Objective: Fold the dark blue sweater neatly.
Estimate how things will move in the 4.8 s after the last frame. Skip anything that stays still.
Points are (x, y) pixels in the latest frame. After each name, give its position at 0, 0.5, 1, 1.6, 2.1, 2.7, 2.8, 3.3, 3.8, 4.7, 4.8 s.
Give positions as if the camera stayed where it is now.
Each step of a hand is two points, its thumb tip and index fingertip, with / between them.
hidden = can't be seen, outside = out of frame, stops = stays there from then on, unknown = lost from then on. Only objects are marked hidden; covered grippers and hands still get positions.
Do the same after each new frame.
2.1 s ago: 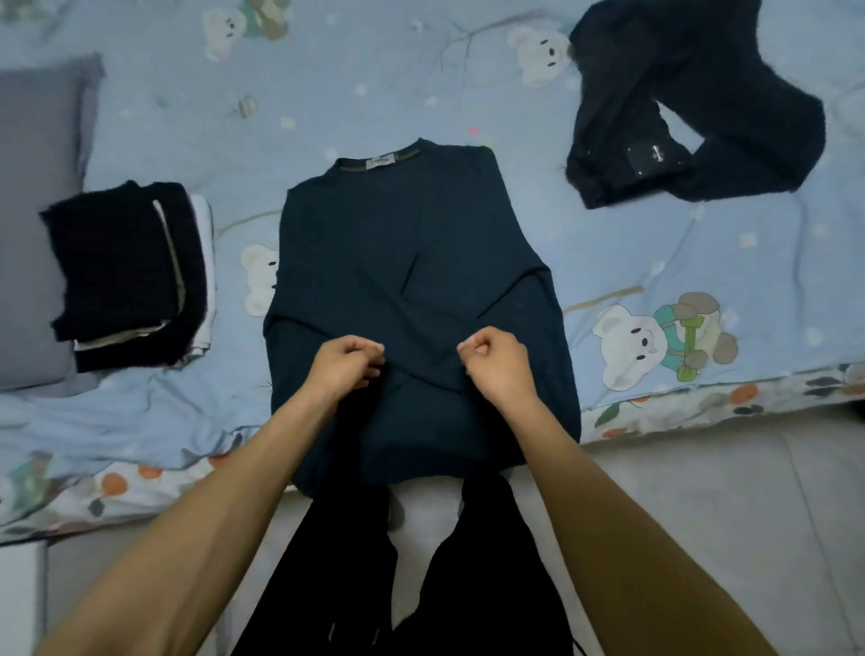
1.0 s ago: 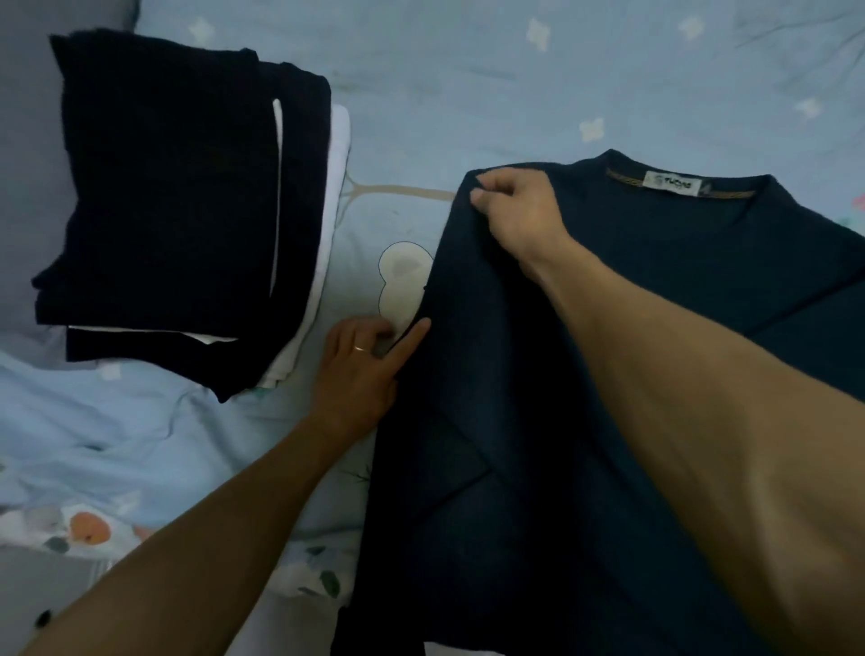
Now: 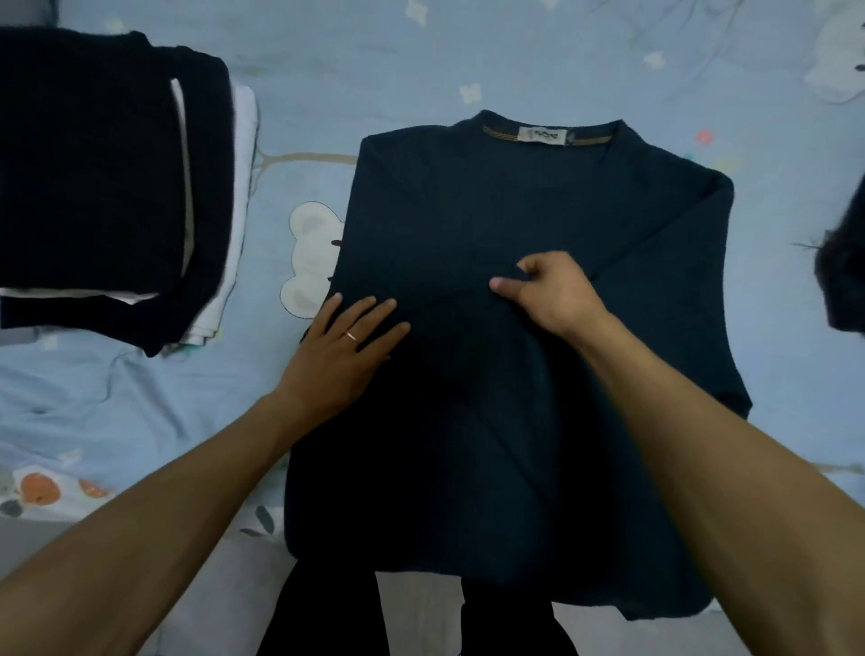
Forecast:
dark blue sweater: (520, 352) (526, 368) (527, 377) (522, 375) (548, 392) (553, 398) (552, 400) (545, 378) (526, 379) stops
left hand: (366, 360)/(396, 324) (389, 361)/(385, 347) (401, 370)/(389, 402) (511, 376)/(482, 367) (532, 435)/(513, 416) (526, 464)/(531, 466) (511, 460)/(517, 459) (475, 474)/(469, 425) (505, 424)/(478, 419) (410, 511)/(405, 452) (400, 526)/(390, 468)
right hand: (484, 285)/(500, 297) (533, 350)/(537, 335) (521, 342)/(526, 338) (589, 436)/(602, 440) (667, 485)/(679, 503) (676, 529)/(680, 529) (670, 529)/(676, 534) (631, 489)/(656, 457) (544, 421)/(564, 368) (497, 537)/(501, 478) (484, 552)/(484, 487)

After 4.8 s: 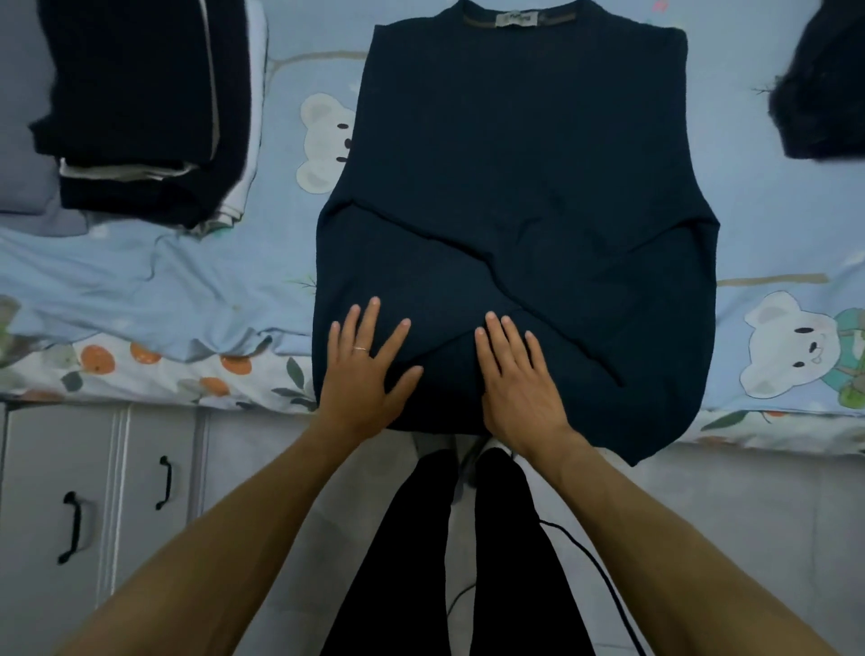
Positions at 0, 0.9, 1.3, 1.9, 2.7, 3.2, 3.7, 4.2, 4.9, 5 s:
dark blue sweater: (516, 223) (490, 244) (493, 237) (528, 165) (491, 139) (504, 129) (532, 128) (539, 121) (546, 104) (544, 103)
left hand: (413, 362)/(401, 318) (333, 432)/(345, 423) (311, 418)/(308, 390) (361, 183)/(365, 159) (357, 18)/(352, 36) (485, 89)/(469, 49) (557, 94)/(539, 44) (582, 50)/(566, 7) (632, 91)/(625, 44) (629, 94)/(618, 48)
right hand: (490, 387)/(485, 327) (393, 504)/(411, 438) (484, 471)/(477, 431) (593, 209)/(583, 203) outside/(535, 30) (532, 60)/(558, 34) (704, 42)/(692, 65) (698, 66)/(690, 102) (696, 75)/(717, 105) (691, 120)/(709, 133)

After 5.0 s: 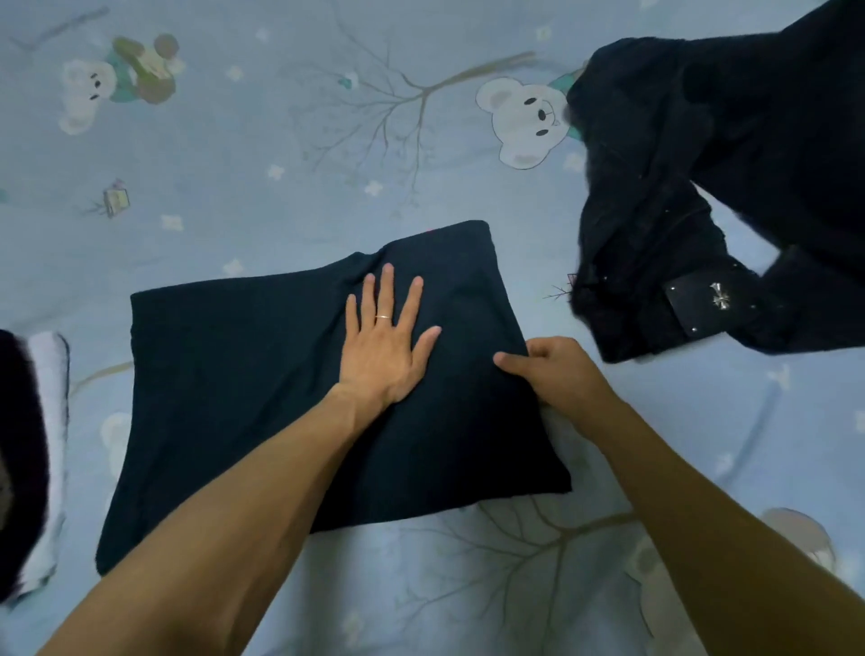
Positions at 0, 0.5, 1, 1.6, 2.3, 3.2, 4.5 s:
dark blue sweater: (331, 385) (347, 413) (341, 425) (291, 459) hidden outside outside
left hand: (431, 329)/(410, 281) (470, 436)/(441, 384) (388, 514)/(373, 451) (152, 580)/(192, 533) unknown
right hand: (493, 356)/(511, 378) (555, 444)/(574, 474) (484, 509)/(473, 448) (455, 523)/(435, 495) unknown

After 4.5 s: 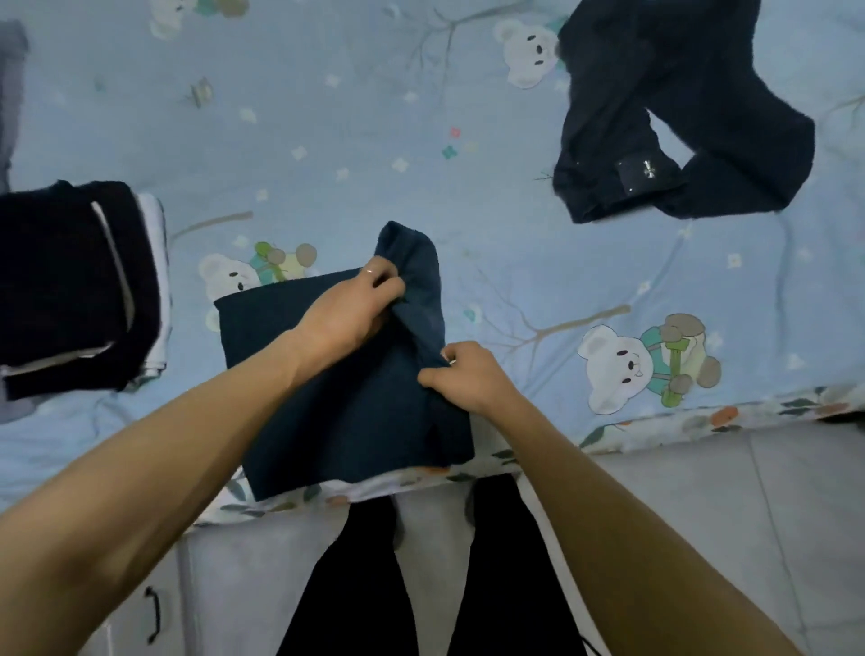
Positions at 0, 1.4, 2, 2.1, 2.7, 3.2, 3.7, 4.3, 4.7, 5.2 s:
dark blue sweater: (358, 379) (319, 379) (319, 377) (320, 377) (317, 377) (282, 386) (35, 384) (33, 272) (39, 283) (54, 287)
left hand: (380, 313)/(393, 298) (282, 341)/(266, 306) (235, 436)/(285, 399) (227, 444)/(280, 406) (237, 426)/(253, 401) (220, 426)/(216, 420) outside outside outside (31, 346)/outside
right hand: (425, 377)/(449, 377) (315, 334)/(321, 291) (375, 400)/(343, 391) (393, 407)/(355, 393) (381, 380)/(378, 370) (331, 418)/(330, 408) (20, 326)/(65, 315) (63, 324)/(65, 322) (68, 331)/(78, 330) (81, 327)/(26, 216)

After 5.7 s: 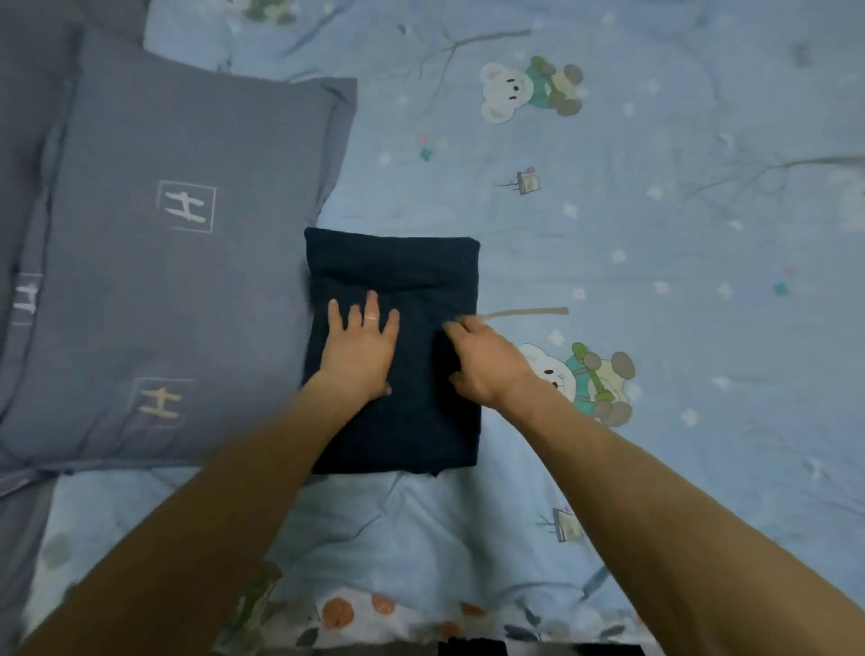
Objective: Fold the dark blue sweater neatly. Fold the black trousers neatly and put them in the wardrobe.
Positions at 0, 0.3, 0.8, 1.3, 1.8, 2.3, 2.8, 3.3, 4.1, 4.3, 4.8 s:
left hand: (397, 391)/(392, 306) (619, 376)/(628, 360) outside outside outside outside outside outside unknown
right hand: (456, 374)/(446, 324) (714, 421)/(697, 394) outside outside outside outside outside outside unknown

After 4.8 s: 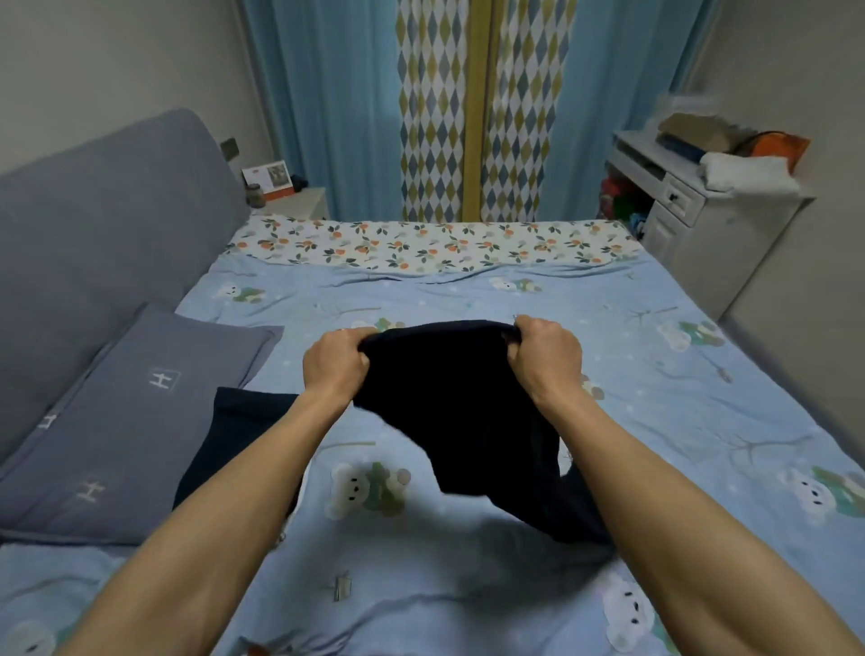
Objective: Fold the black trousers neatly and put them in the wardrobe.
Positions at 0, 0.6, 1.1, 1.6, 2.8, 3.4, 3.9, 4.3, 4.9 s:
black trousers: (473, 413) (437, 492) (473, 496) (521, 475) (625, 535) (561, 519) (628, 490) (668, 484) (660, 499)
left hand: (351, 357)/(382, 335) (327, 547)/(344, 532) (441, 536)/(438, 502) (508, 563)/(517, 547) (637, 625)/(630, 627) (582, 504)/(563, 490) (661, 472)/(659, 469) (724, 504)/(704, 481) (736, 577)/(724, 557)
right hand: (523, 339)/(525, 344) (459, 544)/(465, 538) (540, 562)/(542, 557) (566, 532)/(537, 486) (756, 603)/(741, 594) (624, 500)/(640, 510) (746, 466)/(747, 459) (816, 512)/(806, 507) (825, 625)/(834, 612)

